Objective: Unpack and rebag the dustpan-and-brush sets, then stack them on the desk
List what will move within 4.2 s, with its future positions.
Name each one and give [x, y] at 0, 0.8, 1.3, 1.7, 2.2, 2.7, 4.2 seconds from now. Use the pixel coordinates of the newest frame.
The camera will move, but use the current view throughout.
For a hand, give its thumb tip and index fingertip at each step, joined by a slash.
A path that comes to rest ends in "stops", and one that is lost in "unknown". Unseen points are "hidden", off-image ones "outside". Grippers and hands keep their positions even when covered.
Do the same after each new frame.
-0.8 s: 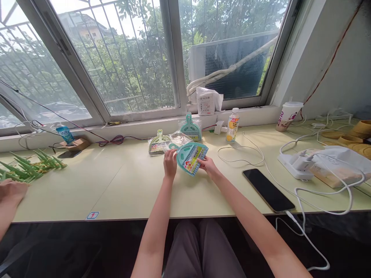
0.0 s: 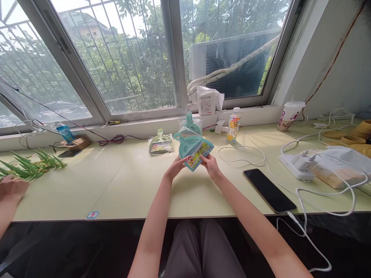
clear plastic bag: [188, 139] [191, 137] [190, 137] [191, 139] [192, 141] [194, 142] [197, 144]
left hand: [187, 158]/[189, 151] [193, 160]/[190, 151] [190, 156]/[192, 151] [194, 160]/[194, 154] [192, 156]/[196, 154] stops

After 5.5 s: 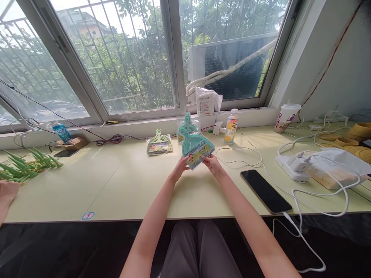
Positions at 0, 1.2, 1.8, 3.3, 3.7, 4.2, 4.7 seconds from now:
teal dustpan-and-brush set: [197, 148] [187, 153] [194, 150] [191, 154] [191, 153] [197, 148] [189, 147]
clear plastic bag: [197, 148] [188, 155] [194, 153] [191, 155] [191, 155] [197, 149] [189, 149]
left hand: [189, 156]/[193, 152] [168, 150]/[184, 148] [191, 160]/[190, 156] [187, 164]/[188, 161] [188, 164]/[188, 161] [187, 161]/[189, 158] [180, 155]/[180, 156]
right hand: [201, 156]/[203, 152] [195, 160]/[195, 155] [198, 157]/[200, 154] [206, 153]/[203, 153] [205, 153]/[205, 152] [208, 152]/[211, 148] [201, 154]/[201, 151]

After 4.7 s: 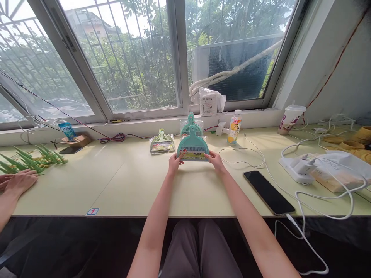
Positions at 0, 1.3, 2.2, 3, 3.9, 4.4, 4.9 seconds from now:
teal dustpan-and-brush set: [192, 147] [187, 147] [155, 142] [154, 143] [154, 142] [159, 134] [159, 134]
clear plastic bag: [192, 148] [192, 150] [162, 144] stops
teal dustpan: [190, 127] [190, 127] [190, 127] [190, 127] [191, 132] [189, 135] [194, 134]
left hand: [183, 154]/[183, 156] [159, 156]/[161, 153] [154, 155]/[152, 149] [161, 157]/[164, 152] stops
right hand: [204, 154]/[204, 150] [201, 159]/[201, 156] [171, 150]/[172, 150] [172, 147]/[176, 142] [198, 141]/[204, 138] [197, 142]/[199, 140] [206, 145]/[207, 143]

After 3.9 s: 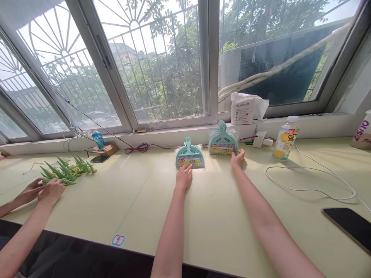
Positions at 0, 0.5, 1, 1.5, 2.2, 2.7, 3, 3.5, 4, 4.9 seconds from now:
teal dustpan-and-brush set: [189, 156] [197, 152] stops
teal dustpan: [223, 142] [221, 145] [229, 146] [216, 165] [185, 158] [186, 158] [187, 157] [189, 158] [192, 159] [222, 171]
teal hand brush: [223, 141] [221, 145] [229, 145] [216, 164] [185, 157] [186, 157] [187, 156] [190, 157] [192, 158] [222, 170]
colorful paper label: [221, 150] [219, 154] [227, 153] [221, 176] [189, 164] [191, 164] [191, 163] [194, 164] [197, 166] [236, 185]
clear plastic bag: [223, 144] [221, 147] [229, 147] [217, 171] [186, 161] [188, 161] [188, 160] [191, 161] [194, 163] [225, 177]
left hand: [191, 172]/[192, 165] [191, 172]/[192, 166] [191, 172]/[192, 166] [204, 168]/[205, 167] [180, 162]/[178, 160] [181, 162]/[179, 161] [182, 162]/[180, 161] [183, 162]/[182, 161] [186, 162]/[185, 161] [213, 177]/[210, 173]
right hand: [233, 153]/[240, 149] [232, 154]/[234, 152] [245, 159]/[246, 156] [233, 169]/[231, 165] [216, 161]/[218, 155] [218, 155]/[220, 150] [219, 155]/[221, 150] [225, 154]/[221, 150] [222, 166]/[214, 161] [235, 181]/[234, 185]

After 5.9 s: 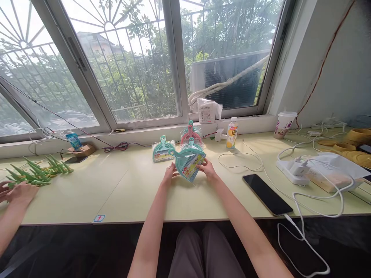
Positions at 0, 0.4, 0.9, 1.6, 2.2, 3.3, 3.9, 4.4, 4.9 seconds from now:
teal dustpan: [189, 162] [187, 165] [185, 170] [193, 158] [190, 175] [189, 184] [189, 180] [186, 174] [187, 173]
teal hand brush: [188, 162] [187, 165] [185, 169] [193, 158] [189, 174] [189, 181] [188, 178] [186, 172] [186, 172]
colorful paper label: [194, 166] [192, 167] [191, 171] [198, 161] [229, 164] stops
clear plastic bag: [188, 163] [181, 164] [166, 168] [151, 170] stops
bagged teal dustpan-and-brush set: [192, 144] [192, 144] [192, 144] [192, 144] [192, 144] [191, 158] [191, 139] stops
left hand: [174, 161]/[180, 164] [166, 159]/[169, 158] [169, 161]/[169, 162] [176, 161]/[177, 158] [180, 165]/[184, 166] [184, 171]/[187, 171] [182, 168]/[187, 168] [179, 164]/[183, 164] [179, 164]/[183, 164]
right hand: [195, 165]/[198, 159] [195, 166]/[196, 161] [193, 170]/[192, 164] [200, 161]/[203, 158] [228, 157]/[216, 157] [199, 164]/[203, 159] [198, 149]/[202, 146] [197, 144]/[203, 141] [197, 143]/[202, 141]

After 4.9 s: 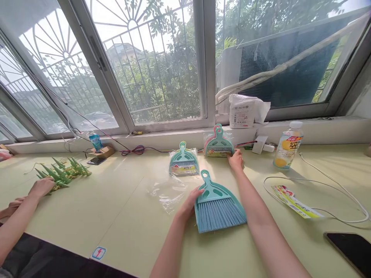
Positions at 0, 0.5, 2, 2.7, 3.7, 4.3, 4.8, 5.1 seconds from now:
teal dustpan: [217, 206] [218, 209] [220, 207] [215, 208] [213, 209] [239, 220] [236, 218] [236, 218]
teal hand brush: [216, 203] [216, 206] hidden [264, 206] [243, 209] [230, 219] stops
bagged teal dustpan-and-brush set: [219, 144] [221, 170] stops
left hand: [205, 190]/[210, 188] [206, 191]/[212, 191] [204, 191]/[207, 196] [199, 190]/[201, 190] [199, 191]/[198, 196] [214, 206]/[214, 209] [208, 201]/[215, 201] [211, 201]/[213, 203]
right hand: [227, 154]/[235, 150] [235, 154]/[238, 153] unknown

